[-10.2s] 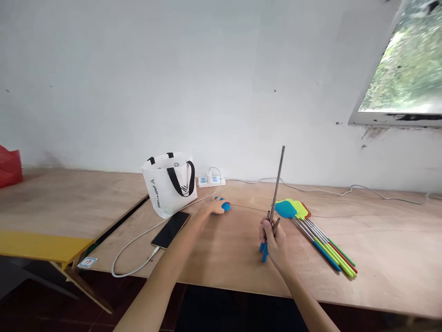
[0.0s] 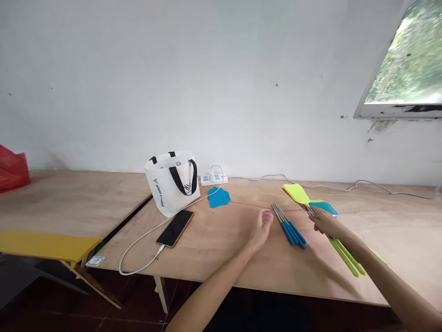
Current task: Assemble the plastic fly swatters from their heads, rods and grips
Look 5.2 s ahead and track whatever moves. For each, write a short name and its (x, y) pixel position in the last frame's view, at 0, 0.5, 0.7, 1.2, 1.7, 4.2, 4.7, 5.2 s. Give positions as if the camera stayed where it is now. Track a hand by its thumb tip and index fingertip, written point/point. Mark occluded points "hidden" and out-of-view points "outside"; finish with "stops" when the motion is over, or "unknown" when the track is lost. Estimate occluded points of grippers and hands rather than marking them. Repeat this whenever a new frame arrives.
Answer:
stack of yellow, red and green swatter heads: (296, 194) (253, 224) (240, 226) (227, 245) (226, 276) hidden hidden (221, 261)
bundle of rods with yellow, red and green grips: (334, 239) (293, 265) (283, 268) (279, 264) (292, 267) hidden hidden (338, 285)
left hand: (270, 214)/(273, 211) (237, 211)/(272, 222) (233, 213)/(257, 221) (212, 234)/(247, 236) (211, 264)/(239, 230) unknown
right hand: (310, 216)/(305, 216) (275, 244)/(271, 249) (264, 244)/(260, 251) (253, 255)/(243, 245) (261, 270)/(254, 265) unknown

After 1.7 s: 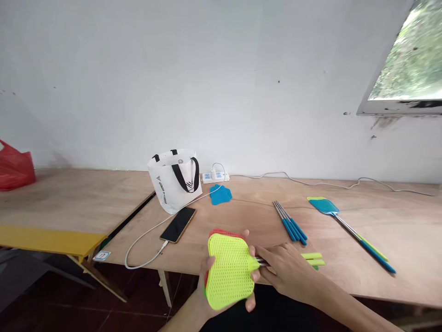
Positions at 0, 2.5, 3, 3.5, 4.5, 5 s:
stack of yellow, red and green swatter heads: (229, 269) hidden hidden (224, 256) (224, 198) (225, 199)
bundle of rods with yellow, red and green grips: (294, 261) hidden hidden (339, 280) (273, 214) (273, 213)

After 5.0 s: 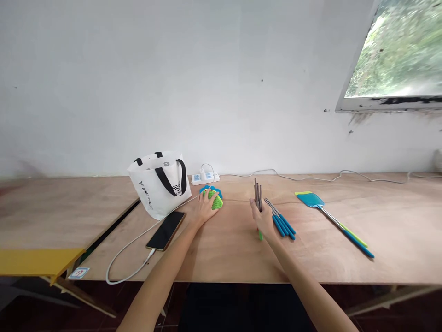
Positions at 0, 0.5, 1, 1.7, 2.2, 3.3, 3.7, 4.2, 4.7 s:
stack of yellow, red and green swatter heads: (215, 200) (215, 207) (218, 207) (218, 201) (234, 215) (238, 223) stops
bundle of rods with yellow, red and green grips: (260, 212) (255, 212) (295, 212) (296, 222) stops
pair of blue and yellow swatter heads: (310, 199) (310, 199) (310, 199) (310, 199) (315, 199) (227, 257) (210, 289) (187, 277) (211, 222)
pair of rods with blue and yellow grips: (344, 231) (344, 231) (344, 231) (344, 231) (348, 227) (291, 260) (297, 265) (315, 243) (361, 230)
left hand: (217, 207)/(218, 193) (218, 214)/(218, 199) (220, 213)/(220, 199) (219, 209)/(223, 194) (240, 225)/(238, 207) (209, 231)/(247, 225) (193, 249)/(227, 243) (205, 239)/(229, 232) (225, 230)/(221, 201)
right hand: (251, 200)/(255, 209) (247, 206)/(249, 208) (284, 207)/(286, 208) (307, 214)/(307, 208) (336, 220)/(333, 220) (274, 249)/(250, 242) (266, 269)/(265, 282) (306, 239)/(299, 246) (341, 215)/(337, 221)

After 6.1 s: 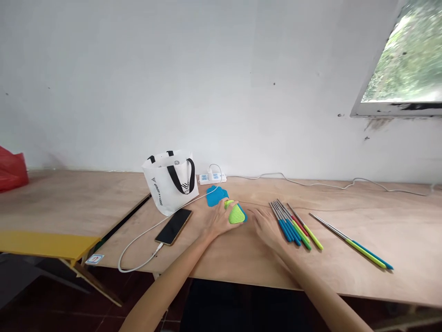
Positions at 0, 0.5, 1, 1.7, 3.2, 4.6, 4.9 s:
stack of yellow, red and green swatter heads: hidden (230, 214) (236, 211) (255, 199) (220, 210) stops
pair of blue and yellow swatter heads: (236, 213) (210, 201) (211, 200) (233, 218) (216, 202) (216, 198) (218, 197)
left hand: (241, 223)/(237, 202) (217, 200)/(206, 190) (218, 200)/(210, 189) (234, 230)/(237, 203) (219, 205)/(212, 200) (212, 196)/(210, 194) (217, 196)/(214, 193)
right hand: (257, 217)/(249, 210) (229, 214)/(237, 211) (236, 213)/(237, 207) (257, 201)/(256, 201) (227, 210)/(224, 198) (227, 200)/(226, 196) (225, 198)/(226, 192)

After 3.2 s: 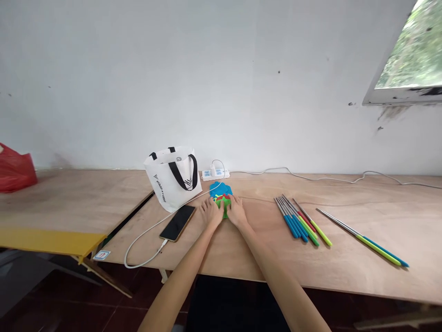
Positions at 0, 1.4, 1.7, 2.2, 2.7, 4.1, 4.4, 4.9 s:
left hand: (222, 201)/(215, 197) (215, 192)/(213, 190) (220, 192)/(217, 189) (220, 191)/(219, 189) (219, 191)/(217, 188) (219, 194)/(218, 190) (219, 194)/(218, 191) (215, 193)/(214, 193)
right hand: (230, 206)/(227, 194) (230, 196)/(229, 192) (228, 195)/(229, 188) (226, 193)/(225, 186) (226, 194)/(224, 190) (223, 194)/(234, 192) (224, 193)/(228, 190) (231, 196)/(232, 197)

